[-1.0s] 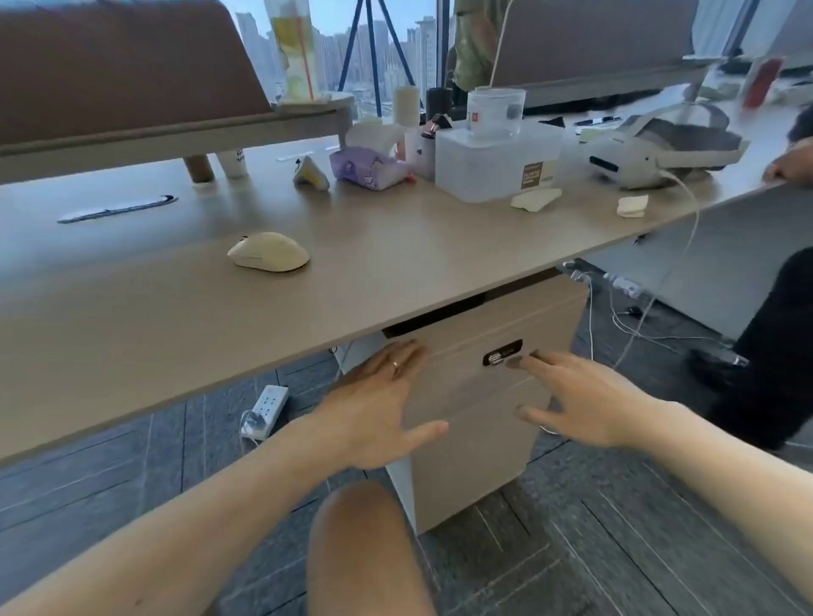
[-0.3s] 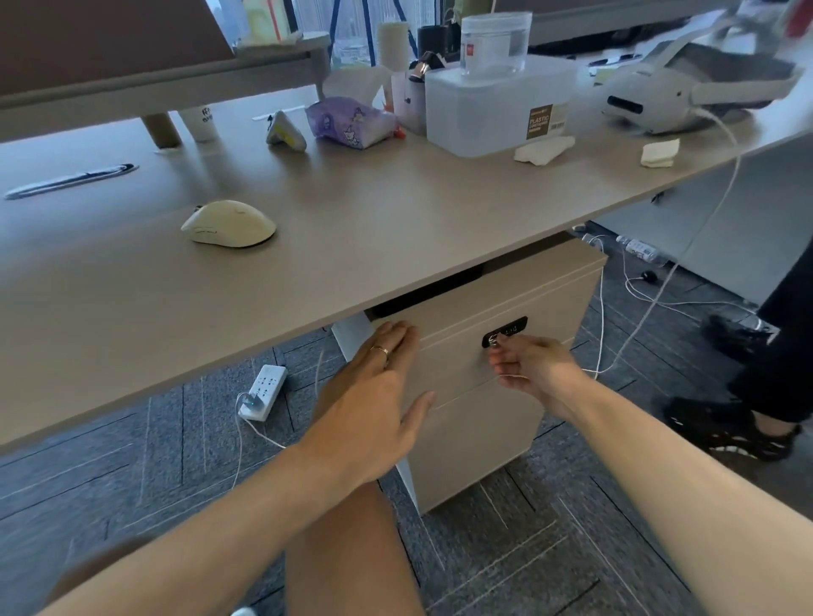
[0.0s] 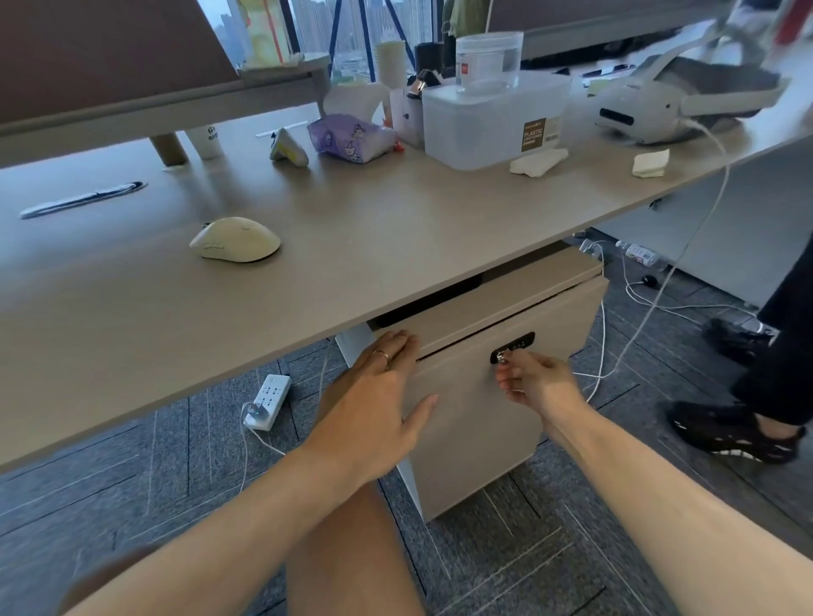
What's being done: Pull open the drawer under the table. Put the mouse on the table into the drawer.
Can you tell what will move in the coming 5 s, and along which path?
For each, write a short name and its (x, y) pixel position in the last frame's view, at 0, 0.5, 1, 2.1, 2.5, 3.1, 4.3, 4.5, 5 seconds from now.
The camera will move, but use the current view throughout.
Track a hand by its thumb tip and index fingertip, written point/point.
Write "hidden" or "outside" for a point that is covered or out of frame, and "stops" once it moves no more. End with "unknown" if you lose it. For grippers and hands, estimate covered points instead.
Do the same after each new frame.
beige cabinet drawer with black lock: (506, 359) (543, 409) (565, 427) (560, 433) stops
cream computer mouse: (236, 240) (236, 240) (236, 240) (236, 240) (236, 240) (216, 237) (581, 346) (566, 366) (508, 384)
left hand: (437, 384)/(416, 322) (469, 411)/(418, 324) (491, 450)/(416, 331) (299, 315)/(269, 259) (231, 316)/(221, 275) (239, 313)/(225, 275) (478, 419)/(430, 321) (483, 427)/(431, 321) (484, 427)/(430, 328)
right hand: (506, 353)/(499, 365) (589, 436)/(571, 449) (633, 478)/(609, 483) (466, 322)/(477, 306) (260, 265)/(270, 232) (227, 257)/(202, 220) (570, 356)/(582, 288) (556, 378)/(576, 306) (508, 395)/(511, 348)

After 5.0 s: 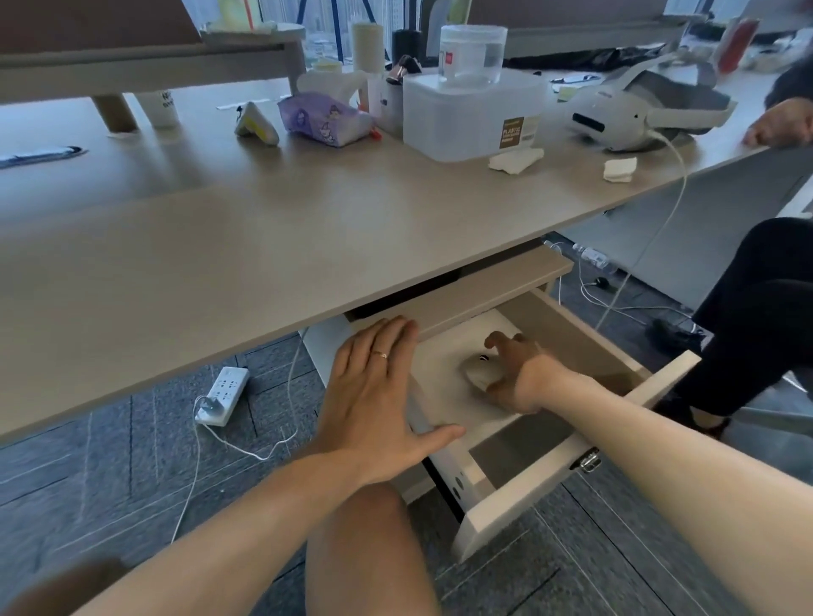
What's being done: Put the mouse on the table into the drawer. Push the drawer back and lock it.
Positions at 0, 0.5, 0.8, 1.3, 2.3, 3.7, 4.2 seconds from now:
beige cabinet drawer with black lock: (546, 434) (546, 434) (546, 434) (546, 434) (498, 387) (466, 352) (467, 349)
left hand: (467, 422)/(412, 321) (463, 421)/(410, 325) (463, 421)/(412, 324) (466, 423)/(416, 322) (459, 431)/(422, 320) (366, 379)/(408, 331) (401, 394)/(413, 318)
right hand: (485, 389)/(487, 343) (477, 396)/(476, 336) (500, 400)/(470, 350) (516, 383)/(521, 316) (522, 371)/(555, 359) (466, 333)/(496, 319) (467, 358)/(500, 306)

